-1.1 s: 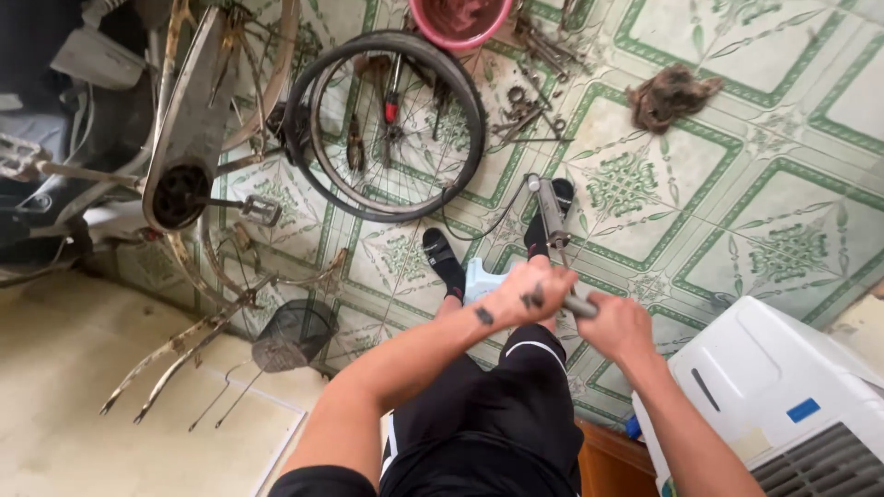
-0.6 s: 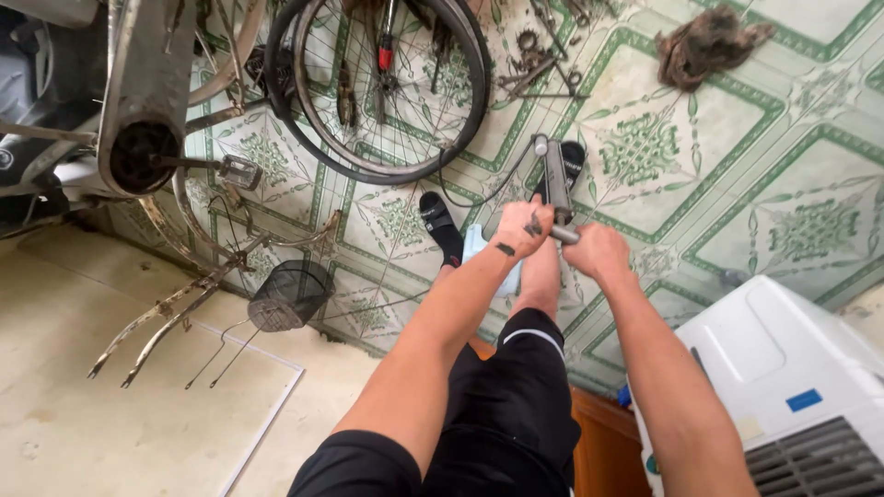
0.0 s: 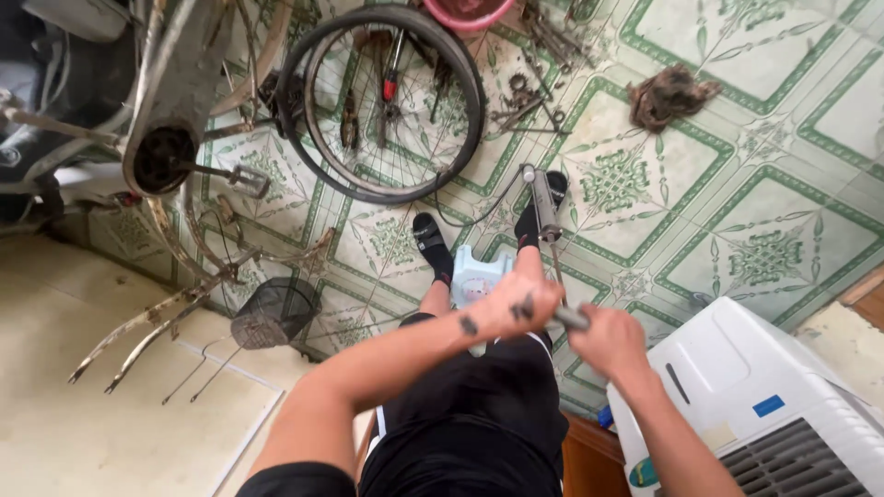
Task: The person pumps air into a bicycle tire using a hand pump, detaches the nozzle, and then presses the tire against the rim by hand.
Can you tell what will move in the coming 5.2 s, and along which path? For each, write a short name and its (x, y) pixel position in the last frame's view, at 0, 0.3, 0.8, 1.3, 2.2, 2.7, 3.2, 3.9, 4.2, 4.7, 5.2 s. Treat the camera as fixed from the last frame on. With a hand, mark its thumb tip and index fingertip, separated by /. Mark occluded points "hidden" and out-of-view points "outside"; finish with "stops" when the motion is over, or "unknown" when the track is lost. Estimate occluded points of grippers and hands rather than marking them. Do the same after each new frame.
grey floor pump with black hose: (547, 215) (542, 200) (542, 216) (565, 194) (549, 193) (554, 186) (551, 186) (530, 196) (538, 194) (532, 202) (532, 202)
left hand: (550, 302)/(551, 298) (540, 237)/(538, 235) (535, 311)/(539, 304) (560, 258)/(566, 251) (545, 226)/(548, 222) (578, 231)/(581, 223) (576, 221)/(587, 209) (573, 158)/(598, 132) (445, 100)/(460, 84) (435, 160)/(420, 143) (448, 167)/(429, 155)
right hand: (575, 324)/(580, 323) (560, 256)/(564, 256) (566, 332)/(574, 325) (581, 279)/(585, 277) (569, 249)/(572, 247) (594, 245)/(597, 235) (689, 229)/(694, 209) (550, 213)/(567, 185) (568, 201)/(588, 178) (569, 220)/(580, 196) (404, 180)/(407, 166)

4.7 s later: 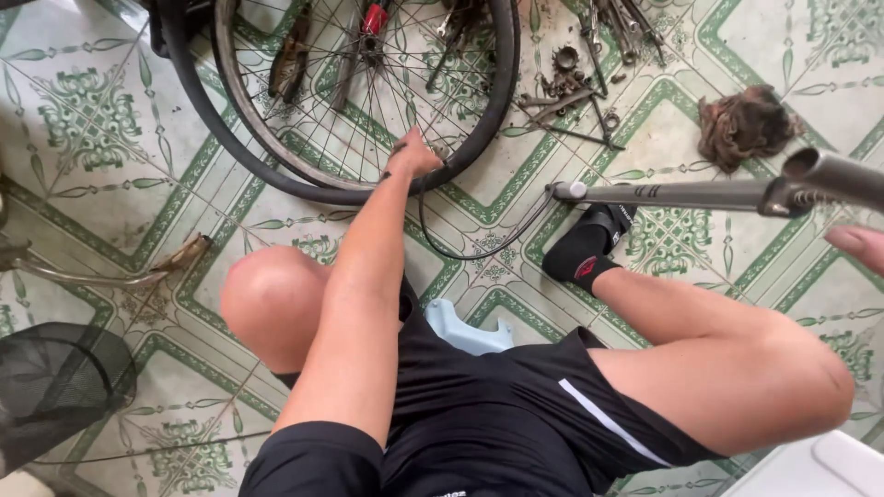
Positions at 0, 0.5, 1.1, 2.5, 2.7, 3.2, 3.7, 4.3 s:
left hand: (438, 162)/(417, 136) (444, 184)/(417, 164) (444, 179)/(423, 165) (442, 172)/(425, 166) (443, 176)/(437, 172) (449, 171)/(438, 175) (444, 176)/(437, 185) (444, 179)/(435, 188)
right hand: (778, 244)/(823, 198) (429, 138)/(435, 123) (463, 127)/(464, 144) (436, 141)/(439, 154) (430, 149)/(435, 168) (432, 160)/(436, 167) stops

